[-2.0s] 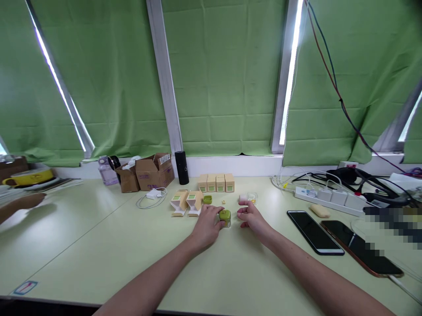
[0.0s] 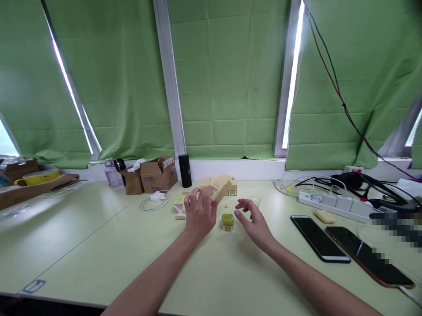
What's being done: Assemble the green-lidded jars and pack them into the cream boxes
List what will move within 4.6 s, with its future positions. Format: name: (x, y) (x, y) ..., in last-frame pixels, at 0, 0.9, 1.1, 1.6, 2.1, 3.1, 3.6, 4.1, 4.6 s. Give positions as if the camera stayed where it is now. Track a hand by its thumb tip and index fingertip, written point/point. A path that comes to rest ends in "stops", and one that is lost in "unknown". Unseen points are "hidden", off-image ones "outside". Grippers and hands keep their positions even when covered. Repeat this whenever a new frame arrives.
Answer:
cream box with green label: (218, 193) (235, 209) (239, 212) (234, 215) (227, 192) (231, 205) (232, 209) stops
left hand: (213, 202)/(213, 189) (222, 207)/(228, 195) (222, 204)/(230, 198) (223, 214)/(225, 207) (223, 202)/(220, 191) (223, 203)/(221, 194) (230, 211)/(228, 199) (229, 208)/(226, 199) (232, 210)/(227, 201)
right hand: (236, 210)/(238, 204) (248, 211)/(238, 194) (250, 210)/(242, 193) (249, 209)/(251, 191) (247, 212)/(246, 193) (241, 209)/(236, 198) stops

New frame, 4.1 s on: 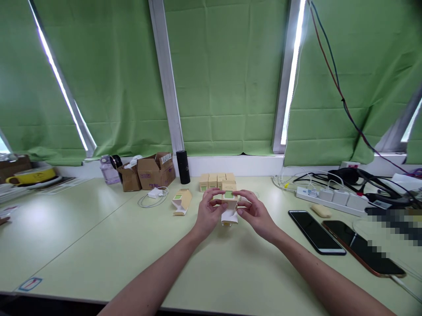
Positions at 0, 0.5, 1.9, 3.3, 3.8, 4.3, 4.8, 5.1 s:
cream box with green label: (229, 205) (230, 204) (236, 201) (229, 198) stops
left hand: (228, 203)/(225, 194) (231, 206)/(226, 197) (234, 221)/(230, 191) (228, 206)/(224, 193) (227, 205)/(223, 193) (228, 206)/(224, 195) stops

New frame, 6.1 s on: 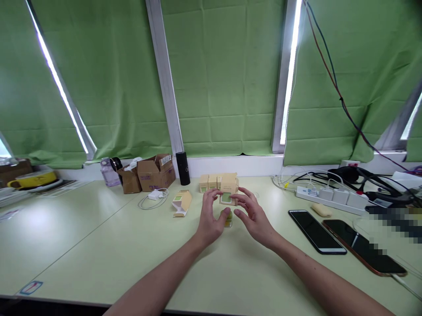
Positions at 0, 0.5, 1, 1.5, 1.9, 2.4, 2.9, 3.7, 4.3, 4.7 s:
green-lidded glass jar: (228, 219) (228, 219) (228, 219) (231, 216) (238, 213) (238, 213) (238, 213) (239, 193) (237, 198) (234, 205)
cream box with green label: (229, 192) (223, 189) (211, 191) (215, 201) (225, 212) (225, 213) (226, 214) (232, 219) (233, 222) (233, 223)
left hand: (228, 207)/(223, 194) (222, 203)/(214, 188) (215, 196)/(208, 188) (215, 207)/(211, 194) (223, 218)/(218, 200) (222, 205)/(225, 203) (218, 205)/(221, 196) (220, 213)/(225, 197) (220, 217)/(228, 199) (220, 218)/(229, 199)
right hand: (236, 208)/(231, 197) (233, 220)/(230, 197) (234, 218)/(230, 201) (237, 221)/(233, 207) (242, 217)/(240, 201) (242, 217)/(240, 201) (243, 217)/(239, 201) (245, 197)/(253, 185) (241, 202)/(247, 190) (238, 207)/(241, 195)

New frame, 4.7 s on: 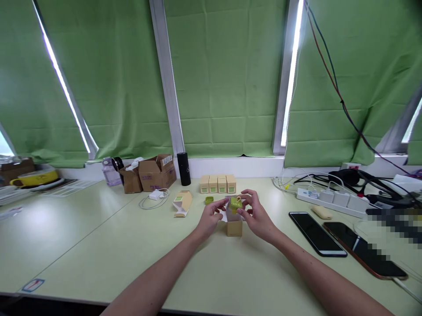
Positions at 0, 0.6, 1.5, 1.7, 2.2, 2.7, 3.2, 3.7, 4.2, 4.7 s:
green-lidded glass jar: (235, 205) (234, 213) (232, 216) stops
left hand: (220, 219)/(230, 199) (221, 218)/(229, 200) (220, 219)/(228, 199) (220, 219)/(228, 200) (220, 218)/(228, 200) (219, 217)/(227, 198) (219, 213)/(227, 200) (224, 212)/(227, 199) (229, 212)/(227, 201) (228, 214)/(226, 201)
right hand: (239, 208)/(242, 196) (239, 218)/(236, 212) (237, 211)/(235, 215) (236, 212)/(233, 216) (235, 214)/(230, 218) (244, 204)/(240, 204) (242, 206)/(242, 204) (242, 209)/(243, 204) (241, 211)/(242, 204) (235, 210)/(240, 207)

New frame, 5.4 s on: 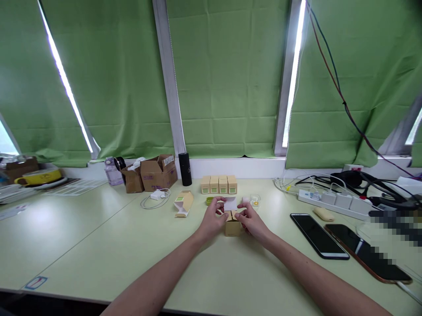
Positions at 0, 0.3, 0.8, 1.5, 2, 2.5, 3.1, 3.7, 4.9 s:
left hand: (229, 214)/(226, 203) (229, 215)/(224, 203) (230, 214)/(228, 209) (229, 214)/(228, 214) (224, 212)/(227, 211) (225, 217)/(226, 218) (225, 221)/(226, 223) (226, 215)/(226, 221) (221, 215)/(224, 215)
right hand: (234, 213)/(238, 209) (234, 214)/(237, 209) (234, 214)/(237, 209) (243, 212)/(239, 209) (243, 217)/(240, 214) (244, 219)/(240, 218) (242, 221)/(240, 221) (244, 225)/(241, 221) (245, 220)/(242, 212)

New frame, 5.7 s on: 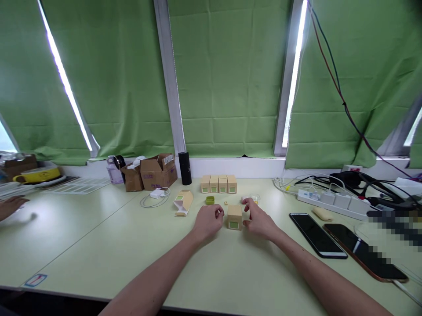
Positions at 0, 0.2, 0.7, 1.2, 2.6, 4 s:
cream box with green label: (235, 218) (233, 217) (234, 205) (242, 184) hidden (241, 181)
left hand: (219, 215)/(223, 217) (218, 214)/(221, 217) (219, 213)/(221, 216) (220, 214)/(222, 218) (220, 215)/(223, 219) (210, 204)/(209, 196)
right hand: (246, 223)/(244, 207) (242, 223)/(240, 203) (239, 206)/(240, 193) (245, 181)/(246, 176) unknown

